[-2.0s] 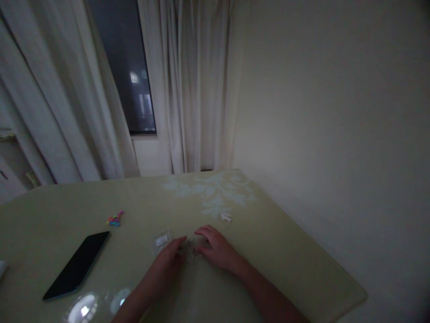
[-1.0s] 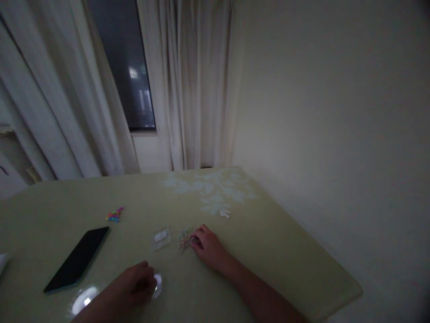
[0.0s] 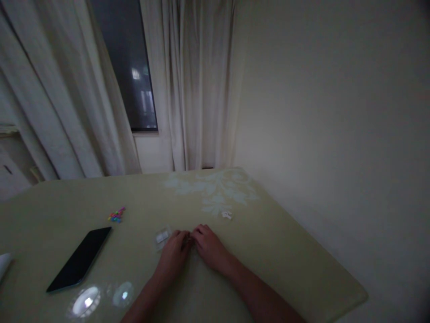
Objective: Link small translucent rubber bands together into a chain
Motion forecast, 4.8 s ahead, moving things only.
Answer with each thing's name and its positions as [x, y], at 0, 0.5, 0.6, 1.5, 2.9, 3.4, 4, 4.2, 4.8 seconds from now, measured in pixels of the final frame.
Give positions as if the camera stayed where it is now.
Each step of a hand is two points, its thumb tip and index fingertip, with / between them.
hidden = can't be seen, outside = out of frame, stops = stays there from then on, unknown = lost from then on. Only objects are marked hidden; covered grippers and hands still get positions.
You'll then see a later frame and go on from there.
pile of translucent multicolored rubber bands: [190, 239] [191, 236] [192, 237] [194, 247] [194, 237] [195, 238] stops
left hand: [188, 240]/[193, 237] [187, 239]/[193, 231] [187, 242]/[191, 232] [184, 237]/[191, 230] [193, 237]/[196, 238] [188, 237]/[194, 229] [193, 251]/[198, 235] [194, 242]/[198, 238] [182, 250]/[187, 235]
right hand: [195, 240]/[188, 239] [200, 233]/[191, 232] [202, 235]/[192, 231] [198, 234]/[192, 230] [198, 236]/[194, 237] [200, 233]/[195, 229] [196, 243]/[192, 239] [197, 239]/[193, 240] [201, 233]/[196, 229]

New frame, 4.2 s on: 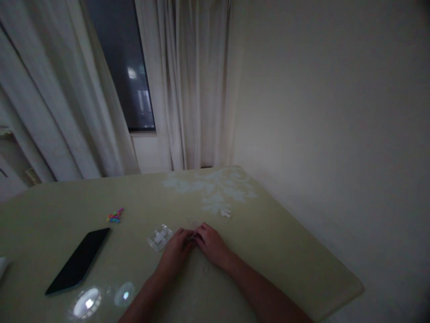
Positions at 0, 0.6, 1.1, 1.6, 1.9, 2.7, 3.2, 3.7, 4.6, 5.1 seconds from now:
pile of translucent multicolored rubber bands: [192, 237] [193, 240] [188, 240] [198, 248] [195, 250] [199, 242] stops
left hand: [193, 241]/[197, 237] [182, 249]/[186, 234] [187, 243]/[192, 234] [185, 240]/[193, 238] [170, 235]/[173, 230] [184, 243]/[190, 239] [187, 243]/[191, 244] [186, 241]/[190, 241] [195, 245]/[197, 244] [190, 242]/[193, 240]
right hand: [196, 238]/[192, 239] [201, 232]/[196, 228] [191, 227]/[180, 223] [199, 258]/[194, 235] [194, 274]/[191, 237] [201, 246]/[199, 245] [205, 243]/[204, 244] [207, 238]/[205, 238] [199, 243]/[198, 242] [214, 229]/[212, 229]

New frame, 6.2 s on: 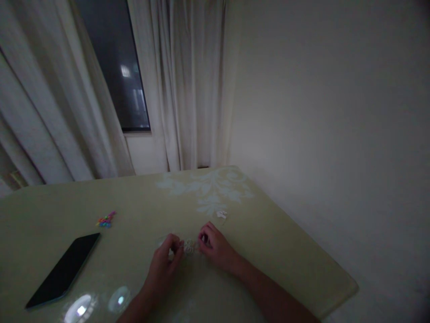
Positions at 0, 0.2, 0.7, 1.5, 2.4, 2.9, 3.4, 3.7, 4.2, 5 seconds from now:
small bunch of pale blue rubber bands: [181, 243] [184, 244] [191, 247] [182, 241] [189, 246] [184, 248] [180, 240] [180, 243] [185, 245] [162, 232]
left hand: [181, 244]/[178, 253] [185, 251]/[184, 258] [188, 252]/[193, 245] [178, 241]/[178, 241] [185, 246]/[185, 252] [183, 247]/[186, 248] [178, 241]/[181, 238] [179, 242]/[176, 247] [184, 246]/[181, 251] [164, 231]/[160, 232]
right hand: [200, 242]/[199, 241] [197, 243]/[198, 243] [193, 248]/[195, 249] [190, 260]/[188, 255] [191, 244]/[193, 247] [191, 245]/[192, 247] [187, 260]/[185, 258] [192, 245]/[191, 247] [196, 238]/[195, 240] [187, 238]/[185, 235]

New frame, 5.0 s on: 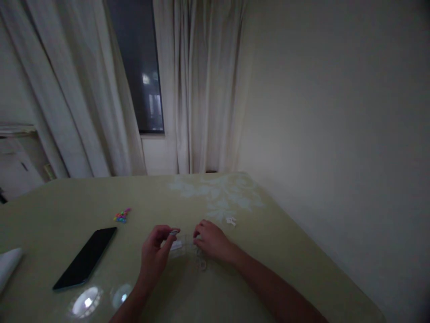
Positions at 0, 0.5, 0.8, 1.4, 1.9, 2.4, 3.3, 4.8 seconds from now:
small bunch of pale blue rubber bands: [174, 233] [175, 232] [180, 236] [177, 233] [174, 233] [177, 232] [181, 238] [184, 239]
left hand: [176, 232]/[172, 232] [177, 232]/[175, 231] [180, 237]/[179, 236] [177, 235]/[179, 233] [177, 231]/[176, 229] [179, 232]/[176, 232] [183, 238]/[184, 234] [186, 239]/[183, 238]
right hand: [195, 241]/[194, 238] [194, 242]/[193, 242] [183, 235]/[184, 234] [179, 235]/[181, 233] [176, 237]/[175, 234] [184, 232]/[186, 227] [200, 248]/[197, 249] [201, 260]/[199, 255]

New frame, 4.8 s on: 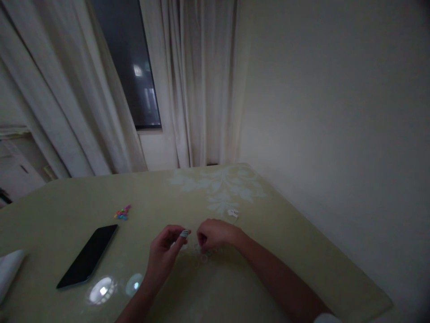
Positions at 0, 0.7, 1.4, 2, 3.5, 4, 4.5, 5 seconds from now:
right hand: [204, 252]/[202, 247] [205, 243]/[200, 244] [204, 252]/[201, 248] [198, 234]/[198, 230] [214, 251]/[211, 246] [213, 256]/[209, 252] [198, 233]/[196, 230] [188, 238]/[188, 232]

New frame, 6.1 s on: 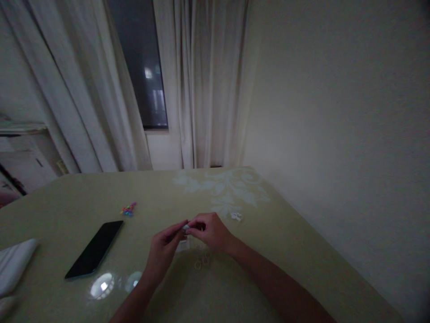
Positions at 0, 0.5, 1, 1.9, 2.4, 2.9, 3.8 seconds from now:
small clear plastic box: [183, 243] [183, 243] [183, 240] [182, 235] [177, 242] stops
left hand: [187, 230]/[188, 222] [179, 230]/[177, 214] [186, 250]/[190, 225] [182, 240]/[183, 219] [176, 248]/[179, 225] [195, 254]/[200, 259] [192, 249]/[199, 252]
right hand: [186, 233]/[187, 232] [186, 236]/[188, 235] [185, 245]/[186, 246] [194, 226]/[193, 226] [205, 261]/[206, 259] [211, 254]/[211, 254] [220, 229]/[223, 234]

